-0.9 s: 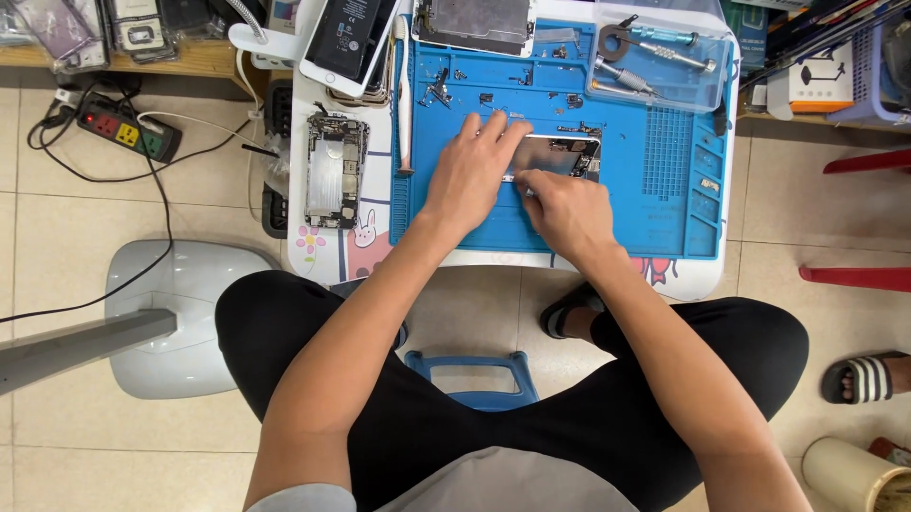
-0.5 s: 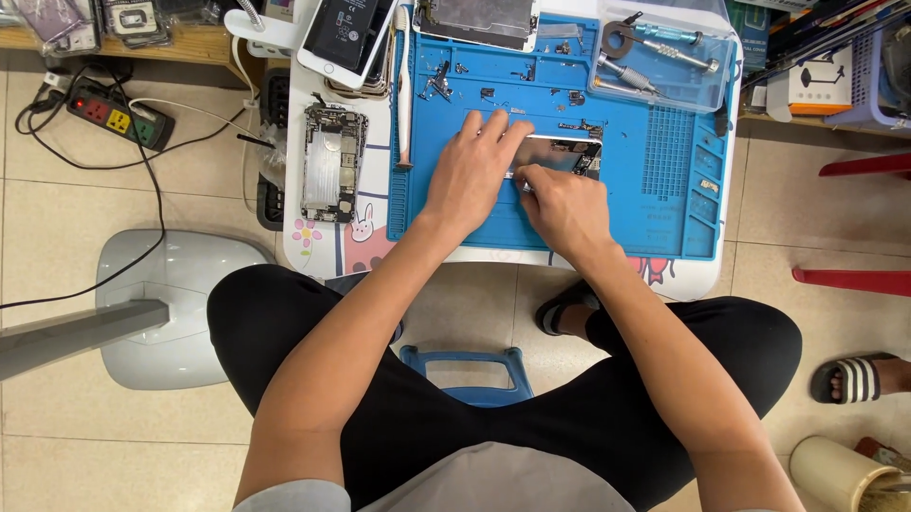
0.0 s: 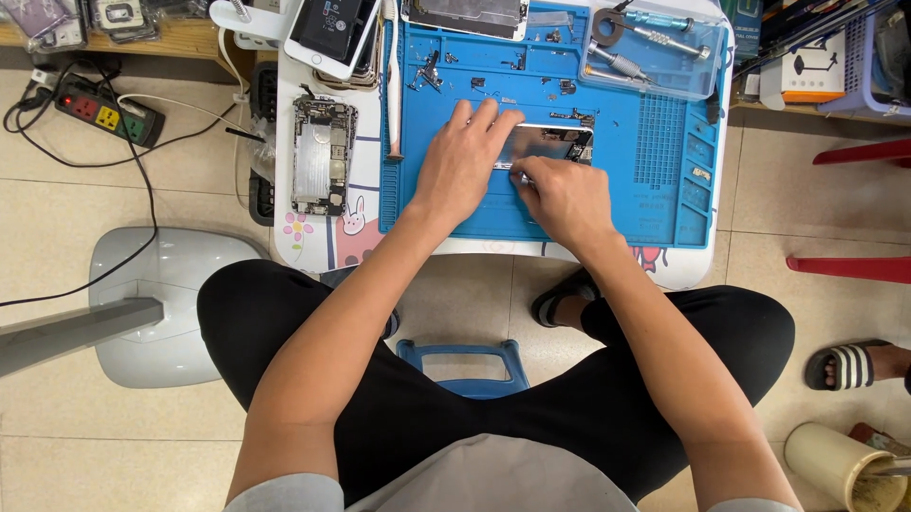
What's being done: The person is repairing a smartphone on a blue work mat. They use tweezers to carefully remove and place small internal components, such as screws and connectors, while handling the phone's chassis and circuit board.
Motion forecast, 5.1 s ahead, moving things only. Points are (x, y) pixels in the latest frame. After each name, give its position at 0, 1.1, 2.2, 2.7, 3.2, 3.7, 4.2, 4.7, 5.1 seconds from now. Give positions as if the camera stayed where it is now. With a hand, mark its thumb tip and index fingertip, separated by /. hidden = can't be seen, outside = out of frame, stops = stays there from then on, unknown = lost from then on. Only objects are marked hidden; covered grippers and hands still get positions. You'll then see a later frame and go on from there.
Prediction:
silver precision screwdriver: (522, 178) (606, 158) (676, 49) (652, 61) stops
curved metal tweezers: hidden (566, 224) (566, 224) (566, 224) (563, 225) (569, 213) (579, 213) (553, 179) (552, 177)
left hand: (476, 151)/(516, 122) (488, 157)/(516, 131) (506, 158)/(517, 128) (500, 158)/(516, 129) (499, 163)/(517, 133) (493, 161)/(514, 135) (488, 153)/(516, 138) (491, 140)/(514, 131) (493, 145)/(514, 132)
right hand: (526, 181)/(521, 175) (579, 151)/(569, 154) (672, 50)/(670, 37) (656, 62)/(654, 50) (575, 235)/(573, 225) (582, 223)/(590, 216) (558, 208)/(553, 206) (527, 174)/(527, 165) (522, 172)/(521, 162)

